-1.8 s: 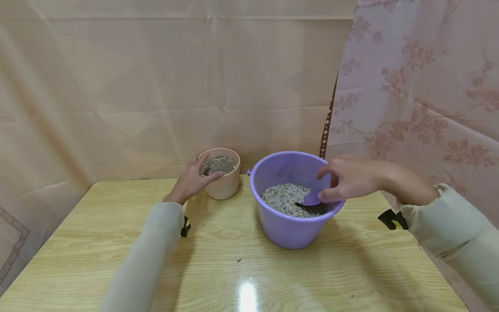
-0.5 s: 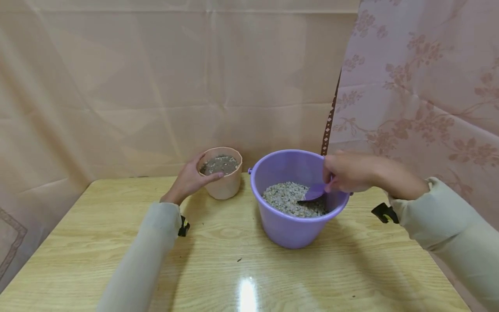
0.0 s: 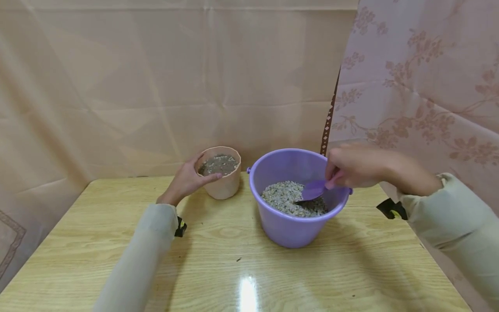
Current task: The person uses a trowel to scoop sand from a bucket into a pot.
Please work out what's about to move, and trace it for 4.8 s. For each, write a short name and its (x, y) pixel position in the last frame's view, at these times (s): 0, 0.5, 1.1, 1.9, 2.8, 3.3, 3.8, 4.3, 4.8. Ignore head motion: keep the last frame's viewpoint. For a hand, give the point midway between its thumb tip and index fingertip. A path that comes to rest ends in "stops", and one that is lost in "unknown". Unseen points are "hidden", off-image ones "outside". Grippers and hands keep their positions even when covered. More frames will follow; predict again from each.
small peach plastic flower pot: (220, 173) (221, 174) (223, 176) (223, 179) (221, 186) (219, 189) stops
left hand: (215, 163) (215, 164) (213, 165) (213, 170) (212, 178) (210, 182) (208, 185) stops

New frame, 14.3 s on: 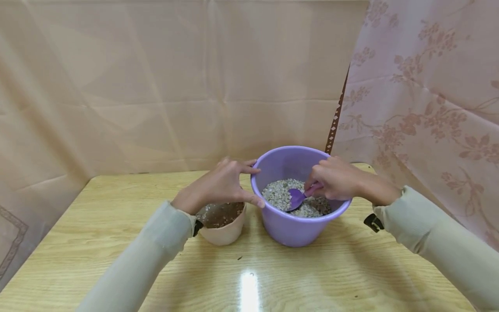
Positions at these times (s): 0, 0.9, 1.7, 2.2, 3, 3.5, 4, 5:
purple trowel with pink handle: (299, 197) (299, 196) (294, 194) (294, 192) (293, 190) (294, 188) (295, 185) (294, 179)
right hand: (308, 197) (307, 196) (302, 194) (306, 191) (307, 189) (310, 188) (312, 184) (313, 179)

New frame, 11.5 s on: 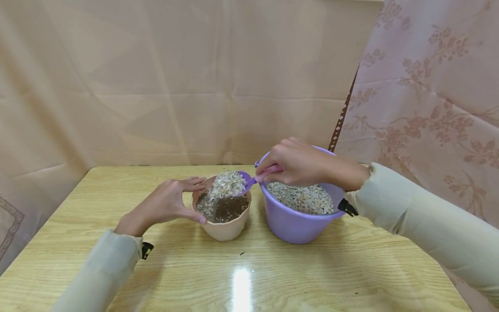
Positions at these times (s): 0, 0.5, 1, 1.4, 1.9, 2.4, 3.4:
right hand: (260, 183) (259, 184) (260, 185) (262, 184) (259, 183) (260, 179) (265, 173)

